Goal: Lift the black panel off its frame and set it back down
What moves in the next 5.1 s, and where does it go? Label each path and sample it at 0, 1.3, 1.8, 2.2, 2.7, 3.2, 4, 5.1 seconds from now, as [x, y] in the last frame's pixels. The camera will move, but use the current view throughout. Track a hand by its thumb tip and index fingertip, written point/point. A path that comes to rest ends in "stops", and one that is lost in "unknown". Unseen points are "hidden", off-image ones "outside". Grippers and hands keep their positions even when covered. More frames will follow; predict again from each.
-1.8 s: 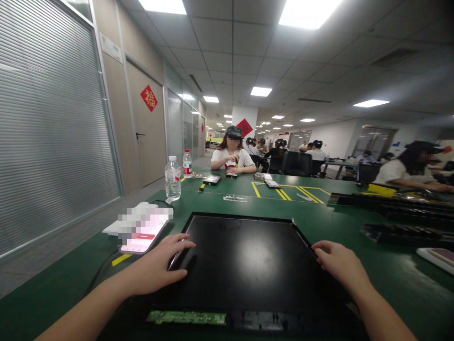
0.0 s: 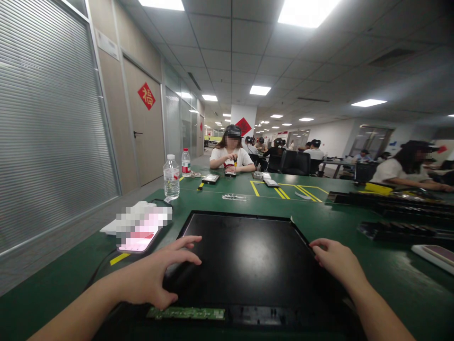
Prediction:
black frame with green circuit board: [243, 315] [243, 315] [243, 315] [243, 315] [243, 315] [244, 313] [246, 307] [243, 308]
left hand: [166, 295]/[197, 265] [174, 252]/[184, 239] [176, 250]/[183, 237] [178, 246]/[174, 251] [174, 251]/[169, 258] [170, 248]/[168, 252] [179, 236]/[173, 236] [184, 236]/[187, 225]

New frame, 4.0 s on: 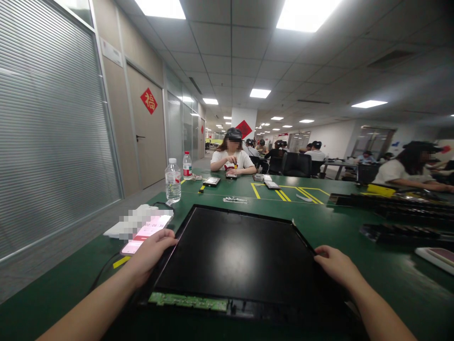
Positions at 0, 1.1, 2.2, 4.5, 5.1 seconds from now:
flat black panel: [243, 253] [242, 251] [246, 244] [343, 233] [338, 233]
left hand: [180, 239]/[174, 239] [185, 239]/[188, 228] [188, 232]/[192, 218] [190, 252]/[194, 243] [192, 254]/[195, 244]
right hand: [318, 256]/[315, 254] [319, 256]/[314, 252] [322, 250]/[319, 242] [360, 247]/[371, 249] [353, 252]/[364, 253]

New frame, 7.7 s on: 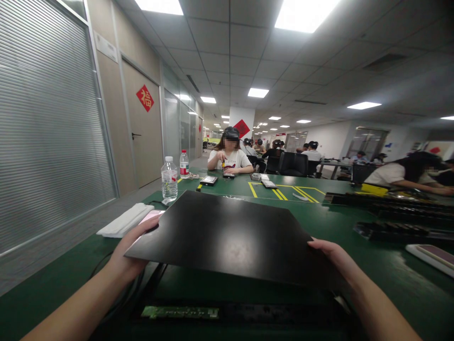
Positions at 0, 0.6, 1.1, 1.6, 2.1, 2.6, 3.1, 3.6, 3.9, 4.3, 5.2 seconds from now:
flat black panel: [233, 234] [224, 234] [229, 236] [235, 242] [238, 244] [238, 246] [239, 246] [240, 246] [240, 248] stops
left hand: [163, 223]/[167, 214] [162, 218]/[169, 208] [166, 221]/[169, 213] [173, 227]/[176, 220] [174, 230]/[176, 224] [177, 235]/[181, 227] [178, 236]/[182, 227] [180, 235]/[183, 228] [180, 239]/[185, 230] [181, 240]/[186, 230] [181, 241]/[182, 226]
right hand: [307, 243]/[294, 237] [309, 236]/[299, 236] [311, 237]/[305, 233] [311, 238]/[306, 232] [313, 235]/[309, 231] [311, 235]/[308, 235] [310, 236]/[307, 238] [310, 242]/[307, 242] [310, 245]/[307, 244] stops

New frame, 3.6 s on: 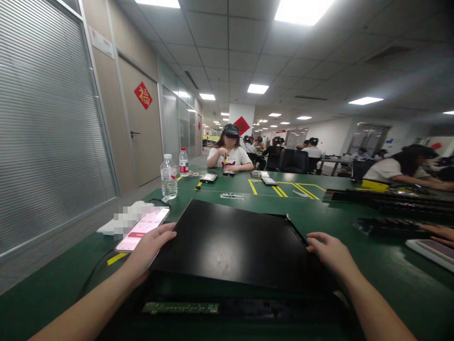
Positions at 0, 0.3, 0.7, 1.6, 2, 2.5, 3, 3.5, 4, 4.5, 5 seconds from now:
flat black panel: [240, 242] [240, 245] [240, 247] [239, 247] [239, 247] [239, 248] [239, 247] [238, 251] stops
left hand: [179, 233]/[183, 225] [180, 236]/[185, 228] [181, 238]/[186, 228] [180, 239]/[182, 223] [180, 240]/[184, 222] [181, 239]/[183, 224] [180, 234]/[182, 226] [179, 239]/[179, 233] [180, 248]/[180, 242] stops

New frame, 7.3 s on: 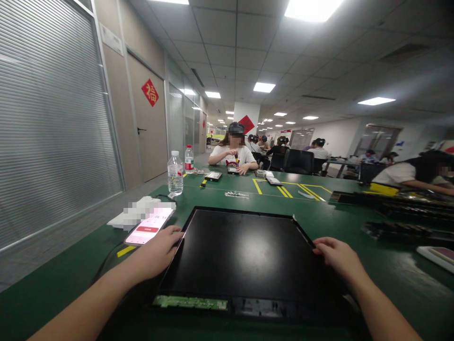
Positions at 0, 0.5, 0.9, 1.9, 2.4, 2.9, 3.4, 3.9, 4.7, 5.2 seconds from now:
flat black panel: [245, 251] [245, 251] [245, 251] [245, 251] [244, 249] [244, 245] [244, 244] [245, 244] [246, 241] [246, 239]
black frame with green circuit board: [245, 306] [245, 306] [245, 306] [245, 306] [244, 303] [246, 298] [246, 296] [246, 295] [245, 298] [245, 301]
left hand: [178, 245]/[188, 237] [178, 247]/[189, 241] [179, 246]/[188, 240] [175, 243]/[172, 250] [172, 241]/[170, 248] [177, 233]/[176, 233] [181, 233]/[179, 226] [188, 233]/[181, 221] [187, 233]/[188, 218] [188, 231]/[189, 215]

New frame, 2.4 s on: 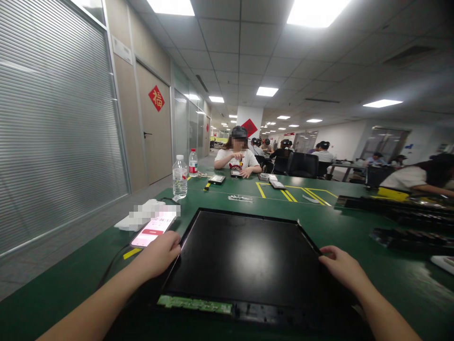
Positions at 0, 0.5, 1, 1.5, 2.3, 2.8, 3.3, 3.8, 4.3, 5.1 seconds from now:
flat black panel: [248, 255] [249, 250] [249, 250] [249, 249] [250, 246] [251, 244] [253, 244] [254, 246] [254, 245] [253, 242]
left hand: [178, 245]/[176, 252] [183, 237]/[182, 237] [187, 238]/[185, 231] [193, 238]/[187, 226] [193, 237]/[193, 222] [194, 235]/[195, 220] [196, 233]/[198, 219] [195, 235]/[199, 220] [196, 232]/[197, 215] [194, 227]/[196, 210]

